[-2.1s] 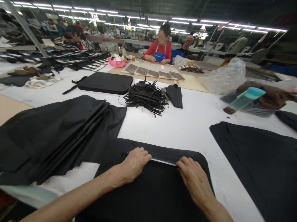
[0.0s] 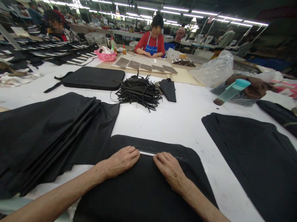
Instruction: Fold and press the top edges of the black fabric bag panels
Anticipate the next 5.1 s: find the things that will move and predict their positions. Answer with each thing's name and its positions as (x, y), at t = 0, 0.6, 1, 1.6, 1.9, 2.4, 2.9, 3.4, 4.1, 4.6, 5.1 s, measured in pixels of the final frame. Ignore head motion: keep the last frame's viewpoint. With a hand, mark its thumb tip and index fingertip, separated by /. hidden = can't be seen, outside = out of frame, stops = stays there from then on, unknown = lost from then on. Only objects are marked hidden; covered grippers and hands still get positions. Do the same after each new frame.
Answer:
black fabric bag panel with slot: (144, 185) (152, 185) (150, 184) (146, 183) (144, 180) (142, 181) (139, 179) (141, 176) stops
left hand: (134, 160)/(140, 158) (122, 157)/(133, 156) (114, 158)/(128, 154) (111, 157)/(125, 152) (113, 154)/(122, 152) (121, 149)/(128, 150) (124, 148)/(127, 151) (126, 146)/(127, 149) (125, 145)/(126, 148) (125, 144)/(126, 147) (123, 144)/(125, 146)
right hand: (157, 164)/(152, 159) (183, 168)/(176, 161) (183, 164)/(175, 157) (187, 167)/(176, 157) (190, 169)/(179, 157) (155, 154)/(152, 154) (139, 150)/(136, 152) (137, 145)/(137, 147) (155, 148)/(154, 151) (156, 147)/(156, 151) (157, 146)/(156, 150)

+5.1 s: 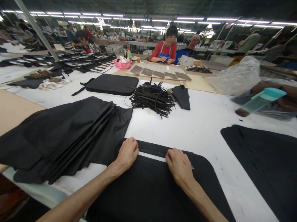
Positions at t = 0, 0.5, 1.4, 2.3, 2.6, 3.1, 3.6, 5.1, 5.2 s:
black fabric bag panel with slot: (153, 187) (154, 188) (154, 188) (157, 190) (152, 189) (159, 190) (161, 189) (164, 190) (165, 190)
left hand: (135, 148)/(137, 151) (138, 149)/(143, 153) (136, 164)/(146, 155) (143, 162)/(154, 154) (129, 158)/(137, 152) (154, 170)/(161, 160) (152, 166)/(161, 159) (164, 166)/(181, 162) (165, 166)/(182, 162)
right hand: (169, 155)/(168, 159) (171, 154)/(169, 159) (171, 155)/(169, 158) (171, 154)/(169, 158) (171, 155)/(169, 159) (170, 155)/(168, 159) (185, 162)/(185, 164) (191, 164)/(193, 163) (194, 164)/(197, 164)

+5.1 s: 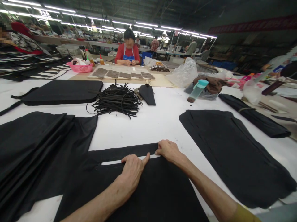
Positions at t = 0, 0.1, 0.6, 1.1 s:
left hand: (135, 165)/(150, 155) (135, 164)/(150, 155) (135, 164)/(149, 154) (101, 174)/(113, 160)

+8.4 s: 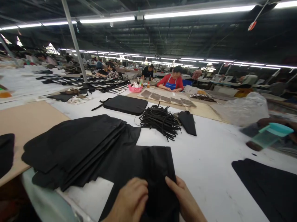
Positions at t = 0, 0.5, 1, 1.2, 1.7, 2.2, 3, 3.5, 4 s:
black fabric bag panel with slot: (151, 182) (155, 186) (166, 186) (166, 177) (158, 180) (157, 190) (145, 163) (164, 165) (176, 188)
left hand: (148, 198)/(149, 199) (141, 160)/(142, 158) (154, 164)/(157, 169) (158, 171)/(158, 174) (147, 170)/(144, 178) (130, 156)/(131, 157) (132, 153)/(135, 156) (128, 149)/(132, 158) (136, 148)/(136, 155)
right hand: (166, 176)/(159, 174) (179, 171)/(171, 170) (158, 185)/(158, 169) (169, 185)/(160, 172) (178, 172)/(176, 181) (225, 187)/(219, 188) (164, 149)/(166, 156) unknown

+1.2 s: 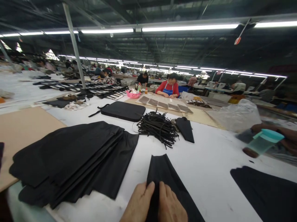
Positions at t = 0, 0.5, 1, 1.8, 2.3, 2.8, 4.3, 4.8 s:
black fabric bag panel with slot: (165, 188) (157, 191) (155, 203) (142, 173) (162, 175) (175, 199) outside outside
left hand: (156, 181)/(156, 185) (145, 180)/(142, 190) (128, 165)/(128, 167) (130, 163)/(132, 165) (126, 158)/(129, 168) (134, 157)/(134, 164) outside outside
right hand: (168, 197)/(158, 182) (176, 183)/(175, 192) (223, 197)/(219, 198) (162, 157)/(164, 165) unknown

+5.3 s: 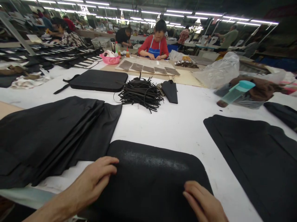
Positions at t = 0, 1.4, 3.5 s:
black fabric bag panel with slot: (151, 184) (147, 177) (158, 174)
left hand: (105, 174)/(115, 176) (138, 139)/(135, 144) unknown
right hand: (186, 195)/(182, 189) (158, 140)/(161, 142) (200, 167)/(188, 152)

